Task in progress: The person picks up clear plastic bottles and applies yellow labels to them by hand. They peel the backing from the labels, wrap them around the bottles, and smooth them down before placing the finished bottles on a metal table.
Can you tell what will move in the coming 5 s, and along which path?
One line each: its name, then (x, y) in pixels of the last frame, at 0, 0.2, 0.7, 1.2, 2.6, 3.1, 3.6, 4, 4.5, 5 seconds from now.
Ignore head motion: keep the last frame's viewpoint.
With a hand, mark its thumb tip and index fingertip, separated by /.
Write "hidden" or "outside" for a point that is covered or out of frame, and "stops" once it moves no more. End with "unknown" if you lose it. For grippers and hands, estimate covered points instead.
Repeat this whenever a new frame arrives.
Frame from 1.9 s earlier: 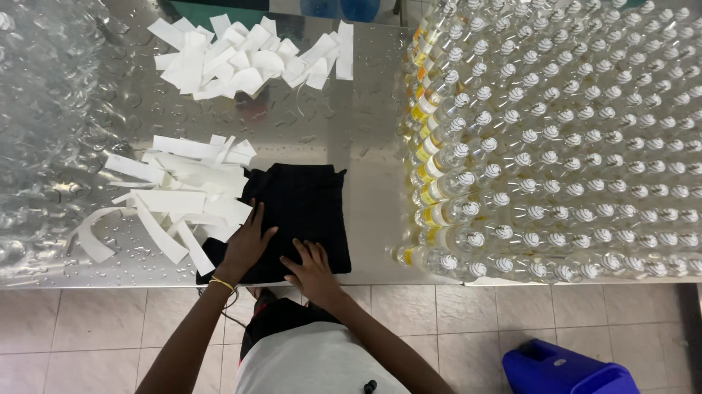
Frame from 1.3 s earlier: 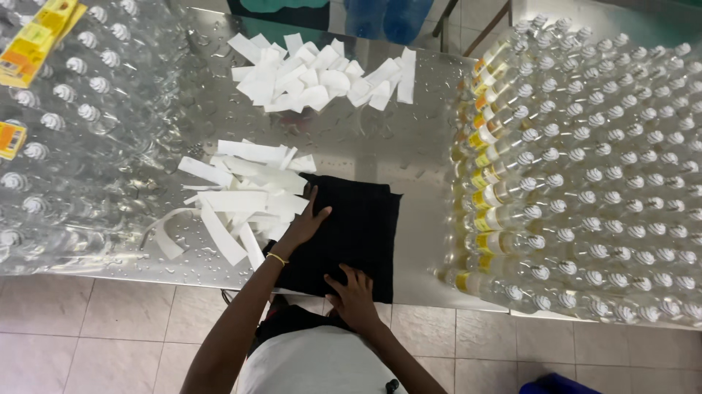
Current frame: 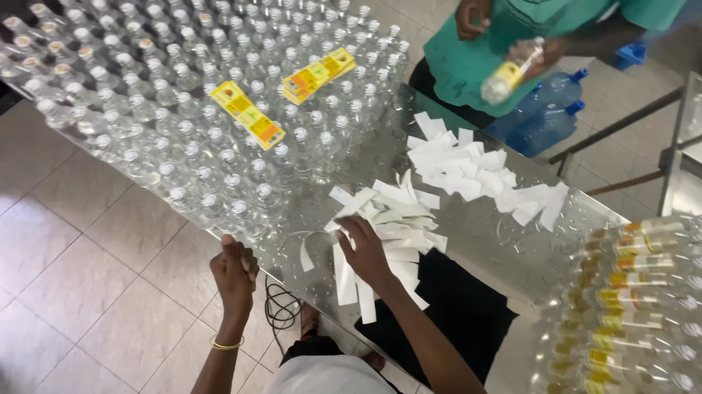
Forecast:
clear plastic bottle: hidden (270, 202) (338, 242) (442, 330) stops
yellow label: (248, 115) (248, 115) (244, 112) (249, 113) (503, 366) (528, 350) (515, 335) (500, 334) (492, 331) (494, 334)
left hand: (223, 235)/(250, 268) (193, 223)/(224, 250) (266, 152)/(274, 133) (254, 122)/(255, 117) (490, 329)/(496, 321) (478, 339)/(472, 304) (476, 320)/(469, 300) (476, 331)/(473, 313) (479, 324)/(480, 319) (465, 320)/(466, 315)
right hand: (335, 232)/(333, 219) (270, 216)/(270, 178) (337, 255)/(374, 225) (448, 309)/(466, 309) (498, 344)/(510, 317) (568, 360)/(569, 349) (483, 348)/(503, 332) (480, 338)/(506, 325) (481, 341)/(482, 312) (507, 329)/(497, 320)

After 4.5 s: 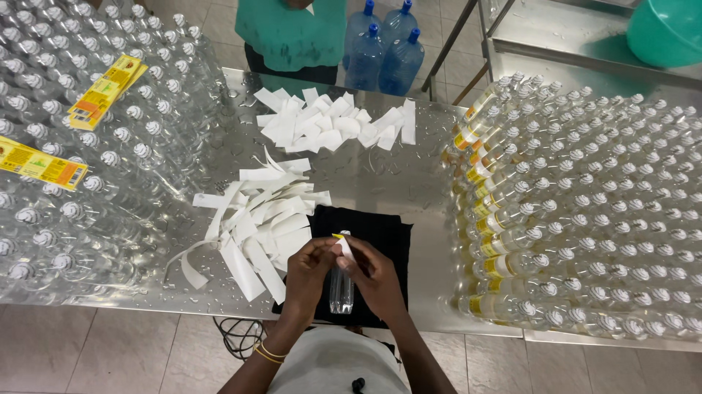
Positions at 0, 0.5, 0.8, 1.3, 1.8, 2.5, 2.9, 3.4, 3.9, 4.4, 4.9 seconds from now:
yellow label: (346, 247) (354, 249) (339, 239) (313, 265) (279, 281) (258, 273) (269, 267) (277, 271) (369, 247) (303, 272) (194, 288)
white backing strip: hidden hidden (312, 229) (315, 274) (275, 291) (252, 291) (250, 268) (249, 258) (210, 245) stops
left hand: (339, 248)/(341, 243) (332, 251)/(334, 246) (289, 231)/(288, 231) (304, 248)/(307, 243) (277, 276)/(278, 265) (204, 286)/(215, 277) (222, 278)/(239, 258) (232, 243)/(252, 236) (215, 228)/(164, 241) (298, 273)/(286, 257) (186, 290)/(175, 289)
right hand: (342, 261)/(340, 236) (366, 239)/(360, 237) (370, 253)/(367, 254) (339, 249)/(334, 232) (297, 266)/(295, 263) (274, 276)/(274, 275) (290, 261)/(287, 261) (300, 258)/(300, 255) (391, 252)/(388, 249) (317, 268)/(313, 259) (307, 234)/(291, 231)

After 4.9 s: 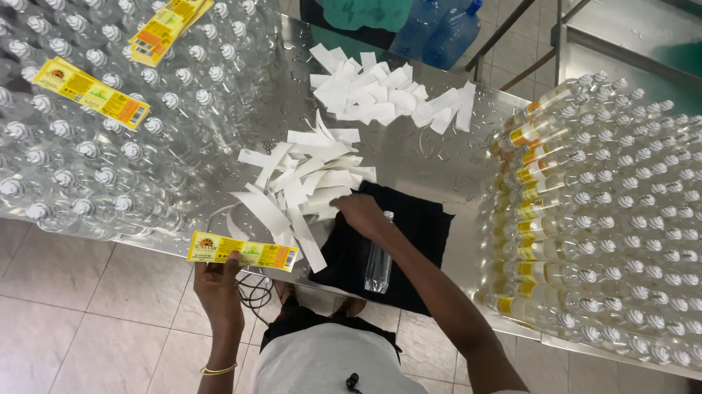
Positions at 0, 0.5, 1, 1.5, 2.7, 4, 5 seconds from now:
clear plastic bottle: (380, 255) (380, 255) (380, 255) (380, 255) (380, 255) (393, 243) (441, 256)
yellow label: (244, 252) (240, 248) (309, 233) (391, 257) (388, 268) (409, 265) (467, 289)
left hand: (236, 253)/(225, 249) (236, 249)/(231, 248) (299, 236)/(287, 223) (367, 252)/(364, 251) (366, 265)/(358, 269) (367, 259)/(357, 253) (442, 255)/(421, 226)
right hand: (347, 209)/(331, 204) (320, 155)/(321, 146) (378, 187)/(374, 181) (400, 265)/(394, 262) (395, 273)/(394, 274) (396, 272)/(415, 263) (466, 276)/(473, 249)

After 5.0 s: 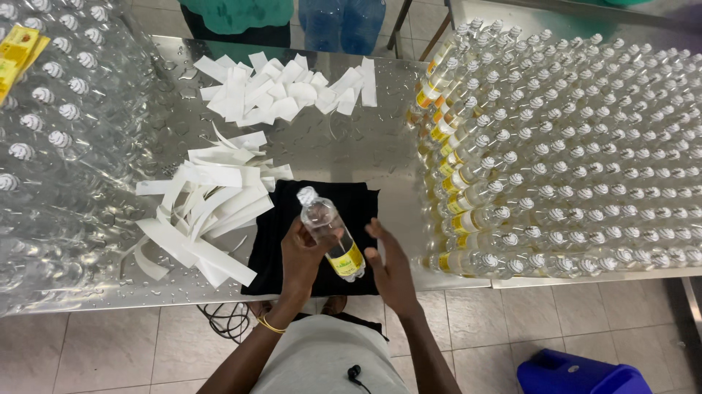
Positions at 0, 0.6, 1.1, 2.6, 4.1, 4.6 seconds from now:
clear plastic bottle: (331, 235) (400, 235) (420, 246) (456, 259) stops
yellow label: (347, 260) (366, 234) (403, 248) (442, 260) stops
clear plastic bottle: hidden hidden hidden hidden (148, 257) (314, 245)
yellow label: outside outside outside outside outside (153, 164)
left hand: (343, 234)/(322, 211) (381, 274)/(365, 231) (412, 261)/(407, 233) (247, 273)/(255, 213) outside (87, 175)/(84, 164)
right hand: (368, 248)/(374, 219) (406, 231)/(439, 211) (420, 260)/(429, 228) (270, 194)/(246, 177) (137, 267)/(158, 237) (301, 238)/(326, 233)

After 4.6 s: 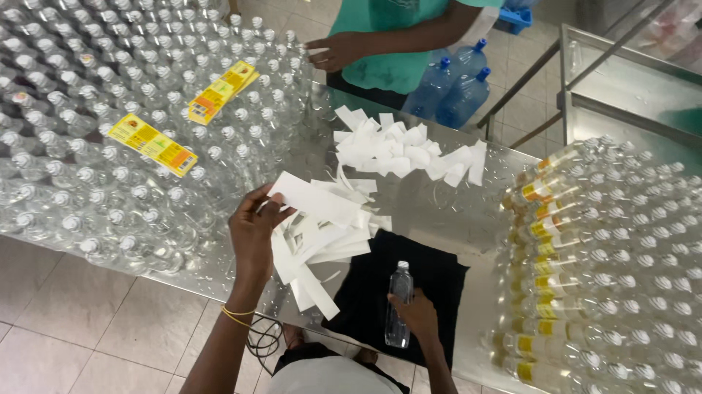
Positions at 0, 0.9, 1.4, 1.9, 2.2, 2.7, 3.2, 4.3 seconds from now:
yellow label: (314, 199) (475, 297) (455, 292) (433, 293) (431, 295) (409, 290) (430, 306) (405, 292)
white backing strip: hidden hidden hidden hidden hidden hidden (404, 297) (378, 274)
left hand: (278, 199)/(275, 188) (406, 268)/(405, 254) (402, 259)/(403, 251) (406, 265)/(410, 255) (407, 272)/(412, 261) (386, 260)/(382, 239) (410, 280)/(396, 256) (365, 269)/(372, 268)
right hand: (390, 295)/(409, 295) (425, 277)/(439, 256) (422, 275)/(426, 254) (420, 269)/(415, 255) (431, 264)/(418, 261) (442, 295)/(440, 280) (434, 287)/(425, 284) (407, 292)/(401, 286)

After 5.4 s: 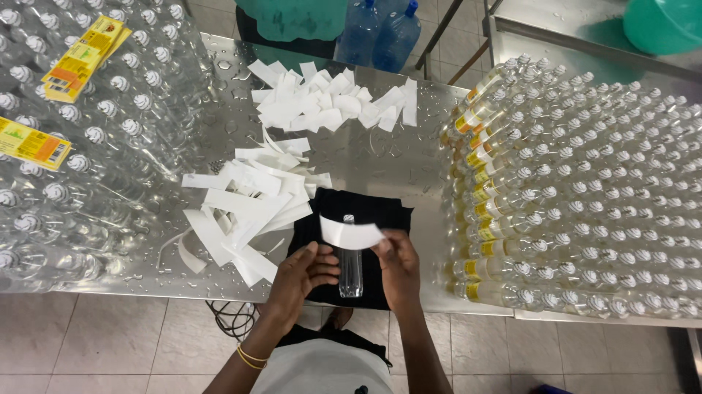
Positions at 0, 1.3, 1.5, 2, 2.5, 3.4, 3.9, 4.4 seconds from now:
clear plastic bottle: (350, 258) (350, 258) (350, 258) (350, 258) (350, 258) (352, 247) (338, 245) (339, 247)
yellow label: (351, 234) (355, 262) (353, 267) (349, 273) (349, 274) (358, 266) (372, 255) (367, 268)
left hand: (311, 245)/(331, 249) (350, 262)/(344, 271) (343, 266)/(336, 274) (338, 272)/(330, 277) (338, 272)/(330, 279) (341, 268)/(331, 269) (342, 229)/(320, 225) (346, 238)/(320, 225)
right hand: (382, 245)/(378, 236) (387, 276)/(375, 266) (373, 268)/(369, 269) (369, 273)/(368, 273) (368, 275)/(369, 274) (360, 268)/(379, 263) (362, 278)/(379, 249) (367, 260)/(371, 231)

